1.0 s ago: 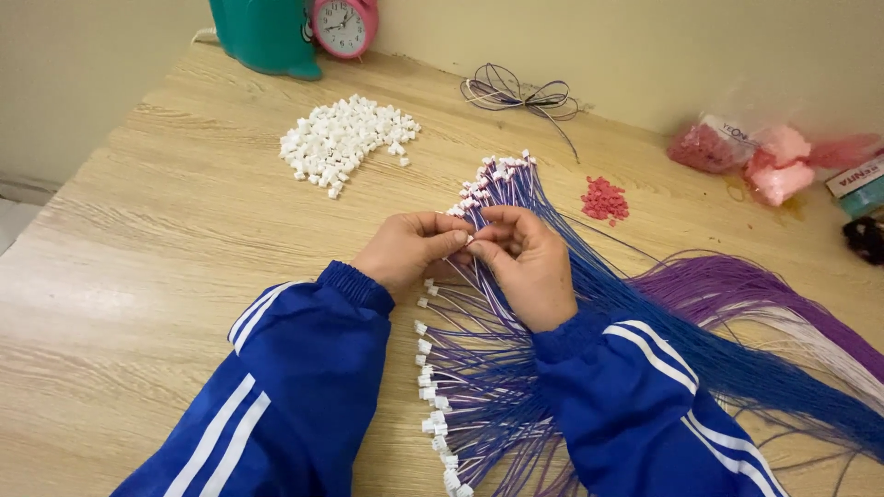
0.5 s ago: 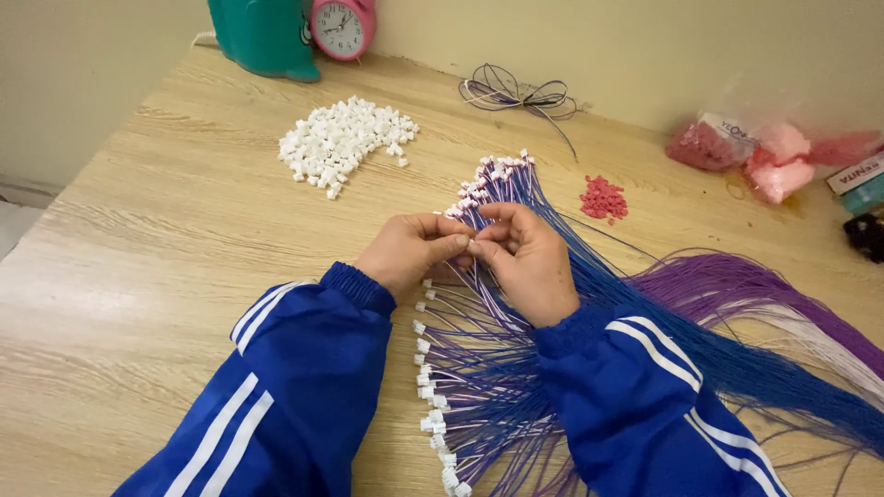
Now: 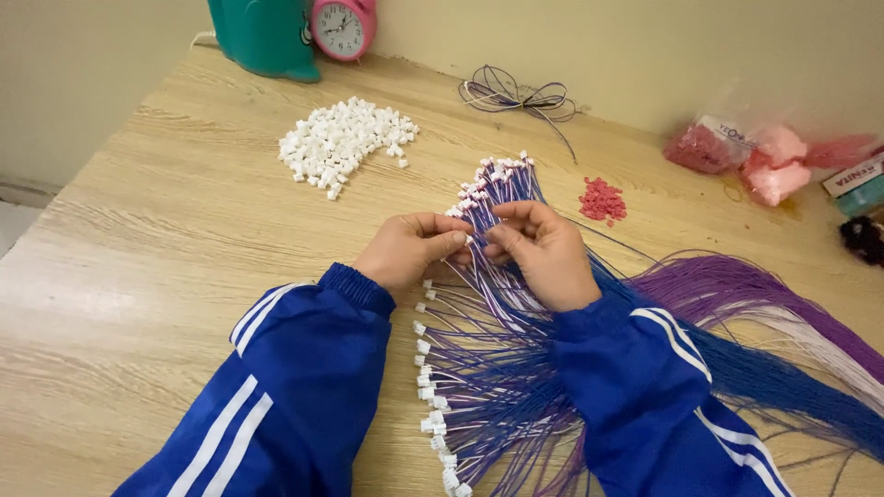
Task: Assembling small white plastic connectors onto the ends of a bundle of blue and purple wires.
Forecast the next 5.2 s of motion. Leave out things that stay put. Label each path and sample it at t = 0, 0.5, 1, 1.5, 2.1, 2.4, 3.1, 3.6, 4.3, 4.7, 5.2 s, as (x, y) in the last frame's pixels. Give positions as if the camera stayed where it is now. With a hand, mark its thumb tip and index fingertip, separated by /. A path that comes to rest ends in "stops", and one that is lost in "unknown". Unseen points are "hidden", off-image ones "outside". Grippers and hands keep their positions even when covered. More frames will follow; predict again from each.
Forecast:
small red plastic clip: hidden hidden hidden hidden (608, 218) (617, 213) (466, 246) (469, 247) (469, 240) (467, 239) hidden
right hand: (493, 229)/(496, 209) (460, 282)/(471, 266) (473, 268)/(476, 262) (617, 226)/(618, 222) (607, 225)/(613, 223) (627, 207)/(624, 215) (468, 263)/(466, 237) (466, 258)/(468, 239) (467, 252)/(471, 243) stops

